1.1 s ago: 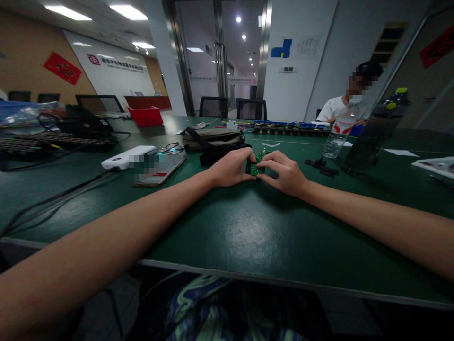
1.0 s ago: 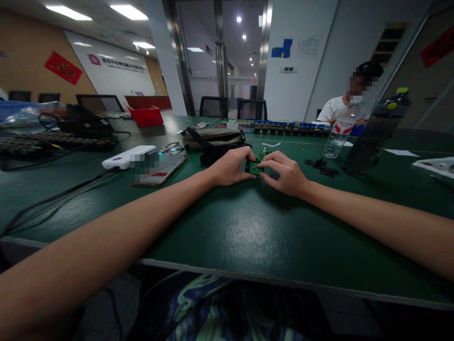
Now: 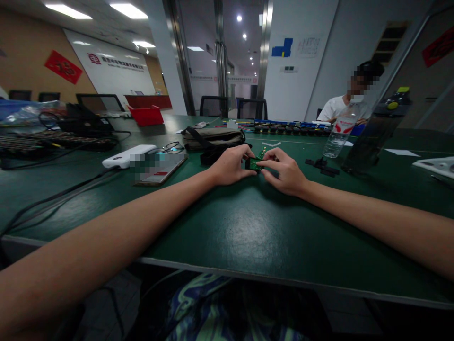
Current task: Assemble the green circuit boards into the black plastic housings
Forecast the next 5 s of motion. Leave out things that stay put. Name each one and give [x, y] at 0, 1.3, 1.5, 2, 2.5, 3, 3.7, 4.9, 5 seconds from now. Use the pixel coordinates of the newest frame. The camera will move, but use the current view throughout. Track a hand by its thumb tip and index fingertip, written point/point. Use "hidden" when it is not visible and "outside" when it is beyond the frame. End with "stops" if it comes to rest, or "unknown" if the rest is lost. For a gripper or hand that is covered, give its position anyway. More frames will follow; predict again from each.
black plastic housing: [250, 166] [254, 172] [258, 175] [255, 174] [252, 174] [255, 177] [254, 174] [259, 175] [264, 174]
green circuit board: [254, 164] [255, 165] [258, 170] [252, 170] [250, 172] [253, 175] [254, 171] [259, 172] [264, 171]
flat black housing lid: hidden [272, 155] [268, 159] [258, 165] [255, 169] [261, 169] [267, 160] [266, 161] [270, 156]
left hand: [256, 176]/[253, 161] [255, 171]/[253, 167] [258, 176]/[256, 171] [258, 180]/[253, 168] [255, 178]/[255, 165] [253, 180]/[254, 169] [253, 179]/[253, 165] [260, 177]/[264, 169] [265, 175]/[269, 168]
right hand: [263, 171]/[256, 168] [273, 158]/[269, 150] [268, 161]/[268, 158] [264, 171]/[262, 168] [262, 175]/[257, 170] [267, 174]/[262, 171] [270, 164]/[266, 160] [271, 164]/[266, 165] [275, 161]/[272, 162]

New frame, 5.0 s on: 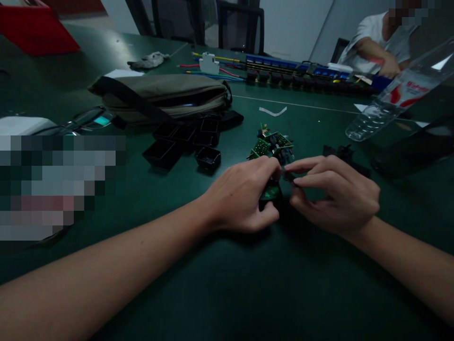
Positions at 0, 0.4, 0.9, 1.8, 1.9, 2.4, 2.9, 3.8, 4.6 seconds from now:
black plastic housing: [270, 198] [268, 202] [264, 208] [262, 204] [261, 205] [261, 207] [281, 202] hidden [388, 189]
green circuit board: [270, 191] [269, 197] [260, 203] hidden hidden hidden hidden hidden hidden
flat black housing lid: [288, 175] [286, 194] [270, 198] [267, 195] [265, 197] [264, 200] [282, 195] hidden [391, 184]
left hand: [271, 203]/[278, 185] [269, 212]/[278, 190] [265, 218]/[273, 194] [261, 216]/[270, 186] [260, 216]/[270, 183] [265, 217]/[271, 184] [259, 211]/[246, 203] [212, 182]/[212, 164] [283, 227]/[273, 230]
right hand: [296, 186]/[293, 196] [299, 205]/[293, 205] [291, 212]/[276, 205] [289, 208]/[273, 204] [288, 209]/[272, 207] [282, 211]/[270, 205] [288, 209]/[295, 216] [340, 193]/[336, 182] [273, 168]/[262, 147]

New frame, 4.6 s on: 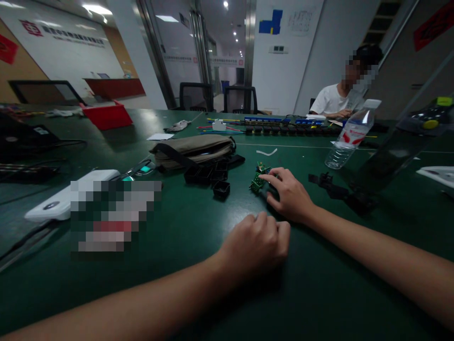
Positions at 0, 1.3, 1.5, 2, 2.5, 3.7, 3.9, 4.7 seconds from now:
black plastic housing: hidden [257, 221] [256, 221] [253, 221] [247, 220] [245, 213] stops
green circuit board: [257, 186] [271, 224] [271, 222] [269, 220] [267, 213] [266, 199] stops
left hand: [278, 233]/[272, 238] [257, 236]/[271, 215] [257, 235]/[272, 217] [258, 231]/[266, 213] [250, 229]/[254, 210] [251, 225]/[252, 208] [251, 225]/[251, 207] [244, 223]/[250, 204]
right hand: [269, 193]/[259, 178] [298, 192]/[294, 184] [297, 188]/[297, 181] [289, 217]/[281, 216] [266, 221]/[255, 209] [262, 204]/[264, 197] [263, 203]/[265, 196] [262, 207]/[257, 189]

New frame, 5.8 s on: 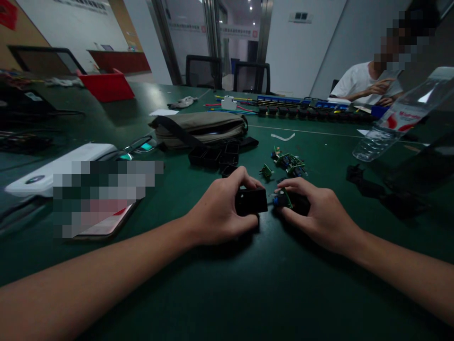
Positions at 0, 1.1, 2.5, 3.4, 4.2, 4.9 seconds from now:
black plastic housing: [252, 201] [260, 194] [264, 196] stops
left hand: [255, 217]/[256, 194] [260, 211]/[265, 193] [262, 211]/[264, 194] [259, 211]/[263, 193] stops
right hand: [281, 208]/[275, 190] [287, 205]/[279, 186] [291, 207]/[277, 195] [285, 203]/[277, 195] [293, 200]/[315, 209] [285, 210]/[315, 221]

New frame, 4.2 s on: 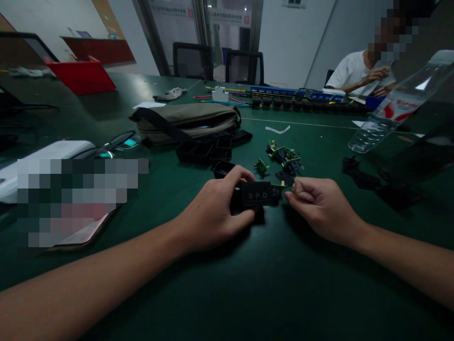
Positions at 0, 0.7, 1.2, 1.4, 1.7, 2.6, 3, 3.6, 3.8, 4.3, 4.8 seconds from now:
right hand: [289, 196]/[313, 205] [281, 207]/[313, 218] [293, 203]/[308, 235] [289, 203]/[315, 235] [291, 205]/[320, 233] [300, 208]/[292, 230] [306, 209]/[288, 220] [296, 210]/[282, 219] [292, 213]/[280, 217] [294, 210]/[280, 209] [292, 209]/[279, 204]

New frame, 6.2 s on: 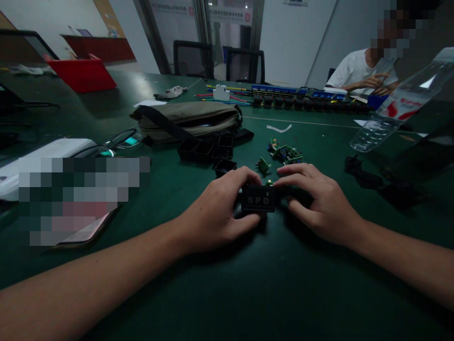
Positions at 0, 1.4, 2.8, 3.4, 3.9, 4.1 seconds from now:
left hand: [257, 214]/[260, 190] [258, 213]/[263, 190] [247, 210]/[261, 195] [253, 210]/[258, 191] stops
right hand: [289, 198]/[276, 190] [283, 199]/[277, 192] [286, 197]/[279, 189] [289, 191]/[280, 184] stops

